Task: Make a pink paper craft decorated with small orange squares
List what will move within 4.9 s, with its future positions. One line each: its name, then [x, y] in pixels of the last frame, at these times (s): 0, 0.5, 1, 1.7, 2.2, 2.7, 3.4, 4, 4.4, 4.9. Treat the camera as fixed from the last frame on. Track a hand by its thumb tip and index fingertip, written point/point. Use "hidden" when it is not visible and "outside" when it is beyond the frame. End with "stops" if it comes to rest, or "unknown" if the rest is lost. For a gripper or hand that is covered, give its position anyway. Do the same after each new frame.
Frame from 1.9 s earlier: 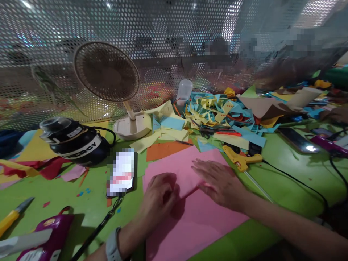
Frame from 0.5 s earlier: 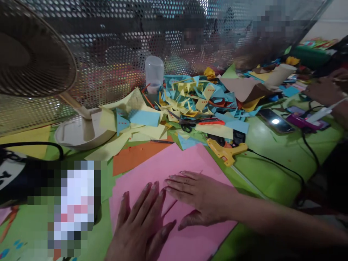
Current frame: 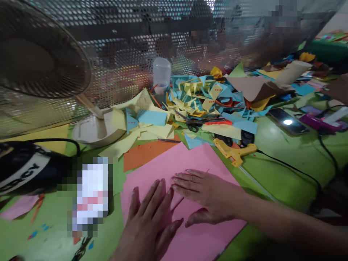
folded pink paper sheet: [170, 174] [168, 173] [168, 173] [170, 174] [170, 176] [173, 178] [172, 182] [169, 185] [171, 185] [162, 178]
right hand: [188, 227]/[172, 188] [189, 227]/[172, 188] [187, 223]/[172, 188] [189, 226]/[173, 186] [190, 227]/[174, 186] [199, 215]/[187, 170] [200, 224]/[188, 175] outside/[167, 201] [192, 193]/[192, 164] [177, 184]/[178, 168]

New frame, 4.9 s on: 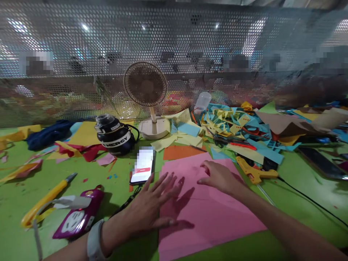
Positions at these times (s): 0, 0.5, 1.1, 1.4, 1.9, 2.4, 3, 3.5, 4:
folded pink paper sheet: [190, 170] [194, 167] [201, 184] [199, 190] [194, 175] stops
left hand: [175, 223]/[182, 184] [179, 176]/[168, 152] [187, 184]/[196, 182] [181, 226]/[196, 197] [186, 182]/[175, 189] [183, 181]/[181, 173] [204, 224]/[206, 189] stops
right hand: [199, 181]/[201, 170] [207, 170]/[212, 170] [222, 186]/[207, 183] [219, 209]/[205, 186] [206, 177]/[214, 182] [207, 178]/[216, 182] [211, 176]/[217, 179] [212, 177]/[214, 172] [203, 221]/[204, 186]

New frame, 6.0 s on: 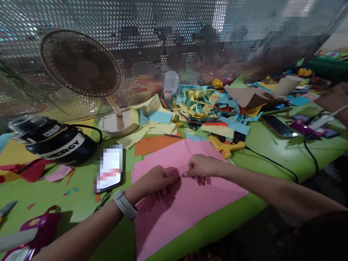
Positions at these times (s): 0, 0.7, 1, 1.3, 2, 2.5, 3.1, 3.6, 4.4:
folded pink paper sheet: [171, 161] [167, 164] [150, 166] stops
red utility knife: [215, 124] [215, 124] [213, 123] [212, 121] [206, 146] [211, 162] [200, 167] [199, 170] [191, 175]
left hand: [180, 179]/[167, 195] [155, 179]/[142, 194] [180, 197]/[180, 171] [184, 212]/[182, 175] [185, 219]/[183, 178] [180, 221]/[179, 182] [176, 214]/[171, 176] [176, 215]/[170, 175] [177, 215]/[168, 173]
right hand: [179, 179]/[194, 178] [180, 180]/[190, 180] [198, 135]/[199, 137] [213, 125]/[207, 123] [219, 150]/[208, 144] [223, 165]/[210, 158] [205, 169]/[196, 163] [205, 172]/[196, 165] [197, 177]/[191, 168]

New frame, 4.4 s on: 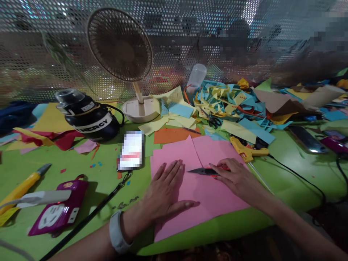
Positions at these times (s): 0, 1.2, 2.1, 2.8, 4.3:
folded pink paper sheet: [181, 156] [181, 156] [181, 156] [186, 156] [195, 154]
red utility knife: [208, 172] [210, 170] [202, 174] [200, 175] [255, 129]
left hand: [193, 207]/[187, 165] [189, 207]/[183, 163] [190, 206]/[183, 162] [182, 168]/[180, 163] [183, 171]/[182, 157]
right hand: [215, 175]/[208, 165] [216, 175]/[209, 164] [208, 179]/[204, 174] [206, 181]/[203, 177] [247, 131]/[245, 130]

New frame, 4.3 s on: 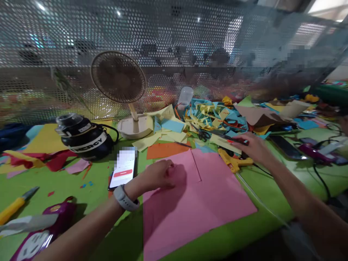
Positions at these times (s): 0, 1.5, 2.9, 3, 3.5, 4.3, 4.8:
folded pink paper sheet: [182, 167] [185, 167] [177, 175] [177, 175] [172, 174] [179, 169] [179, 170]
red utility knife: [237, 141] [244, 149] stops
left hand: [174, 186]/[173, 171] [187, 183]/[176, 168] [168, 188]/[173, 189] [168, 187]/[170, 189] [155, 190]/[151, 195] [198, 219]/[185, 175] [197, 217]/[184, 178]
right hand: [230, 143]/[230, 142] [187, 155]/[182, 148] [186, 187]/[186, 188] [185, 185]/[187, 187] [185, 181]/[190, 184] [187, 177]/[191, 180] [188, 177]/[193, 179]

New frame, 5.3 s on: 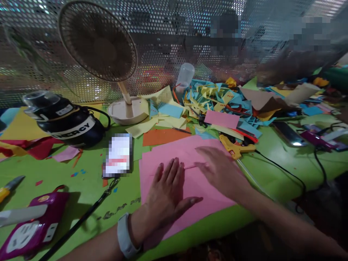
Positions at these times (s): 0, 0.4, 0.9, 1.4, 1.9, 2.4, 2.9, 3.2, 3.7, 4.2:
left hand: [196, 201]/[186, 165] [189, 194]/[185, 165] [193, 196]/[184, 165] [179, 208]/[170, 168] [176, 208]/[168, 168] [175, 208]/[168, 168] [175, 207]/[169, 168] [174, 207]/[168, 169] [174, 172]/[165, 177] [176, 172]/[159, 183]
right hand: [196, 164]/[193, 154] [179, 194]/[181, 164] [181, 192]/[180, 164] [196, 186]/[197, 157] [166, 165]/[166, 147] [206, 159]/[200, 143] [178, 173]/[189, 174] [200, 168]/[213, 172] [181, 171]/[194, 173] [181, 170]/[195, 172]

